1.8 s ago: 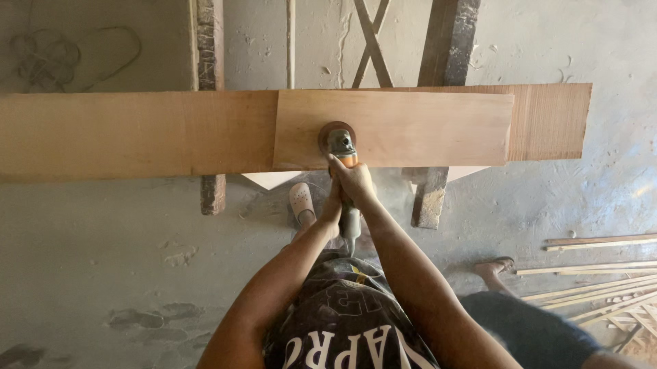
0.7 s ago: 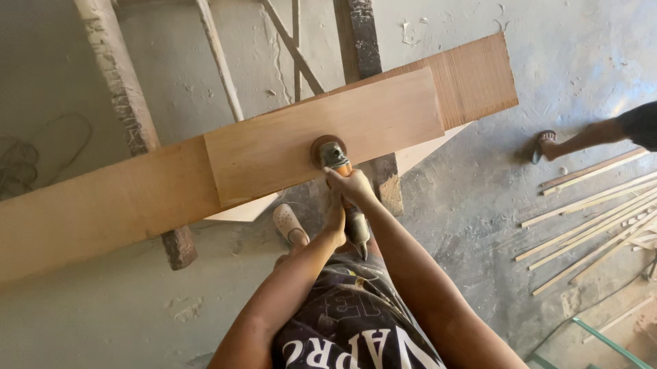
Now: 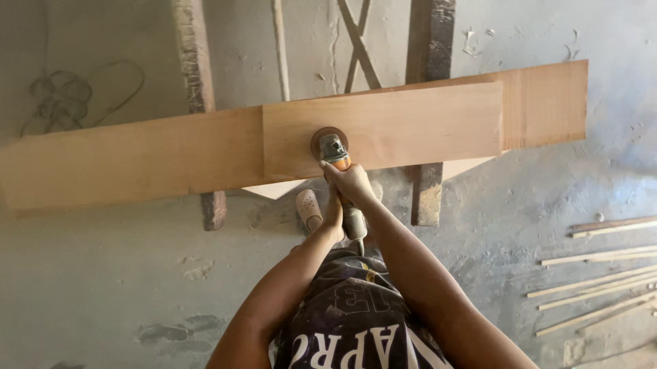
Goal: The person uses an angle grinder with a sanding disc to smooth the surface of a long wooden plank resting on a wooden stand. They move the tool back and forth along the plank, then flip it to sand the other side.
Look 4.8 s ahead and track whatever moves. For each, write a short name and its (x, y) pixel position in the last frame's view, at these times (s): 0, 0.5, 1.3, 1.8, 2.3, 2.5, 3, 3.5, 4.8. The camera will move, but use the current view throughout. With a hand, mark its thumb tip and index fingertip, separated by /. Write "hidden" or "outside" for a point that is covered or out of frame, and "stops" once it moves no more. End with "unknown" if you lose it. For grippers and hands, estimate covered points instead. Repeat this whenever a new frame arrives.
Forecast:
orange angle grinder with sanding disc: (341, 169) (293, 166) (336, 161) (386, 149) (512, 170) (496, 188) (493, 213) (484, 241) (555, 257)
short light wooden plank: (383, 129) (383, 129) (383, 129) (383, 129) (383, 129) (383, 129) (383, 129) (383, 138) (433, 162)
left hand: (334, 181)/(352, 184) (290, 182)/(310, 180) (327, 174)/(346, 182) (383, 156)/(394, 164) (495, 215)/(480, 217) (468, 238)/(449, 226) (327, 200)/(325, 181) (314, 147)/(301, 101) (343, 161)/(320, 153)
right hand: (322, 165)/(332, 179) (270, 171)/(292, 177) (319, 156)/(327, 170) (369, 144)/(377, 157) (529, 156)/(510, 160) (485, 186)/(486, 183) (476, 214)/(482, 202) (465, 242)/(472, 233) (534, 259)/(547, 242)

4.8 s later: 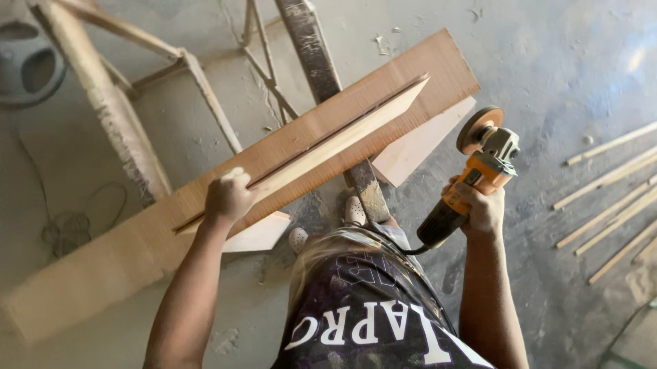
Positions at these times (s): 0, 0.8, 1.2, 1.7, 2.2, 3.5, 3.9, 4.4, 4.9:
orange angle grinder with sanding disc: (478, 176) (298, 184) (277, 181) (340, 149) (409, 110) (256, 159) (206, 184) (185, 196) (272, 153)
short light wooden plank: (313, 152) (286, 152) (277, 145) (277, 148) (275, 148) (270, 140) (260, 146) (257, 144) (275, 130)
left hand: (267, 187)/(243, 190) (206, 200)/(192, 196) (205, 194)/(193, 194) (202, 193)/(192, 192) (203, 193)/(193, 192) (205, 186)/(194, 183) stops
right hand: (459, 188)/(467, 167) (285, 200)/(302, 191) (261, 198)/(279, 183) (323, 157)/(340, 156) (391, 110)/(401, 112) (243, 172)/(261, 165) (194, 199)/(211, 189) (173, 215)/(191, 203) (257, 169)/(275, 160)

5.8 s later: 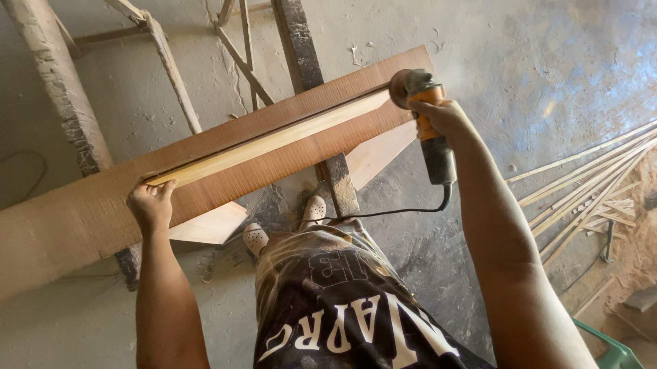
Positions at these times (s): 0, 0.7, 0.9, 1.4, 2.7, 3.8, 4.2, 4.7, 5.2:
orange angle grinder with sanding disc: (428, 113) (450, 173) (435, 179) (408, 183) (391, 162) (279, 145) (336, 119) (411, 100) (359, 106)
short light wooden plank: (282, 136) (292, 132) (287, 143) (278, 165) (268, 138) (250, 134) (260, 129) (262, 133) (259, 135)
left hand: (173, 181)/(162, 176) (273, 146)/(253, 123) (263, 145)/(243, 148) (248, 164)/(231, 171) (222, 156)/(222, 140) (159, 171)/(143, 169) stops
right hand: (413, 106)/(419, 113) (449, 161)/(445, 162) (429, 176)/(425, 179) (402, 181)/(398, 181) (383, 166)/(379, 163) (260, 153)/(278, 149) (320, 123)/(331, 127) (399, 95)/(404, 103) (343, 105)/(353, 113)

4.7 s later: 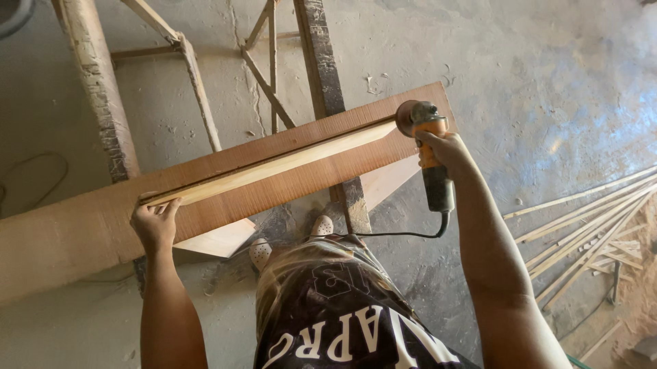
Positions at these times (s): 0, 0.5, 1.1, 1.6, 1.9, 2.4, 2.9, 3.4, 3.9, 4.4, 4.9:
orange angle grinder with sanding disc: (430, 141) (381, 144) (284, 166) (185, 189) (174, 194) (236, 185) (303, 167) (398, 139) (473, 167) (475, 266) (497, 300)
short light wooden plank: (282, 162) (278, 164) (279, 156) (273, 157) (273, 159) (281, 149) (279, 150) (288, 147) (284, 155) (276, 161) (371, 159)
left hand: (178, 197)/(163, 193) (178, 197)/(163, 193) (183, 190)/(171, 186) (180, 187)/(168, 182) (180, 186)/(170, 182) (187, 184)/(176, 181) (186, 186)/(175, 183) (182, 186)/(171, 180) (175, 194)/(166, 189) (171, 218)/(173, 199) (285, 201)/(288, 179)
right hand: (418, 136)/(423, 144) (366, 143)/(374, 150) (266, 174)/(282, 173) (168, 205)/(188, 195) (158, 212)/(177, 204) (219, 200)/(238, 191) (286, 175)/(301, 174) (382, 135)/(390, 142) (472, 149)/(467, 154) (484, 249)/(472, 253) (513, 290)/(496, 291)

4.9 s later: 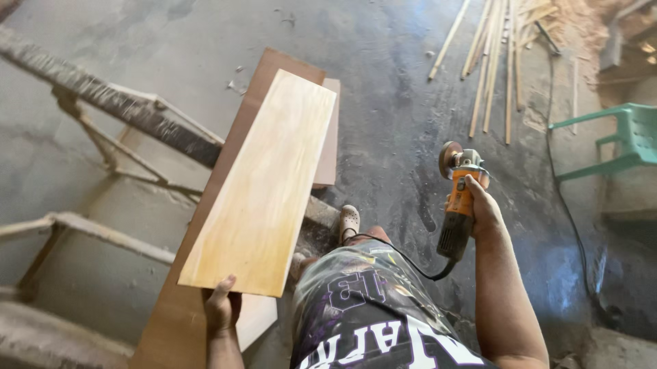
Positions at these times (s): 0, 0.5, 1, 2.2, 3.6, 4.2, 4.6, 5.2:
orange angle grinder with sanding disc: (464, 195) (502, 200) (498, 207) (442, 168) (366, 155) (362, 155) (369, 151) (402, 144)
short light wooden plank: (269, 179) (380, 140) (358, 129) (332, 129) stops
short light wooden plank: (257, 318) (257, 318) (257, 318) (257, 318) (256, 297) (271, 303) outside outside
left hand: (233, 279)/(221, 255) (343, 194)/(338, 182) (344, 178)/(344, 179) (380, 244)/(372, 247) (246, 302)/(240, 310) (282, 308)/(278, 318) outside outside
right hand: (471, 179)/(459, 186) (508, 186)/(495, 193) (500, 195)/(490, 202) (441, 165)/(434, 169) (366, 159)/(359, 154) (364, 161)/(355, 154) (370, 155)/(359, 150) (404, 153)/(388, 143)

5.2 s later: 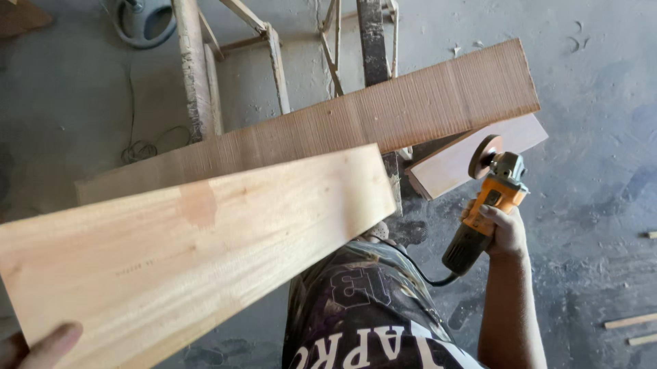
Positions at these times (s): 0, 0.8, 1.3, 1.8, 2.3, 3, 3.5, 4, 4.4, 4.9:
orange angle grinder with sanding disc: (493, 203) (409, 176) (314, 158) (295, 168) (351, 165) (333, 151) (268, 173) (221, 191) (288, 161) (393, 126)
short light wooden plank: (200, 256) (296, 140) (278, 156) stops
left hand: (42, 347)/(33, 332) (215, 172)/(208, 176) (301, 197)/(314, 205) (302, 190)/(326, 192) (362, 193)/(379, 202) (319, 165)/(347, 176) (261, 190)/(289, 193) (221, 207)/(248, 202) (283, 178)/(309, 181) (380, 134)/(405, 154)
right hand: (485, 211)/(481, 192) (395, 184)/(403, 171) (304, 172)/(314, 165) (289, 165)/(307, 150) (342, 167)/(354, 159) (318, 160)/(331, 155) (254, 184)/(267, 175) (199, 198)/(218, 189) (263, 155)/(280, 166) (376, 115)/(387, 132)

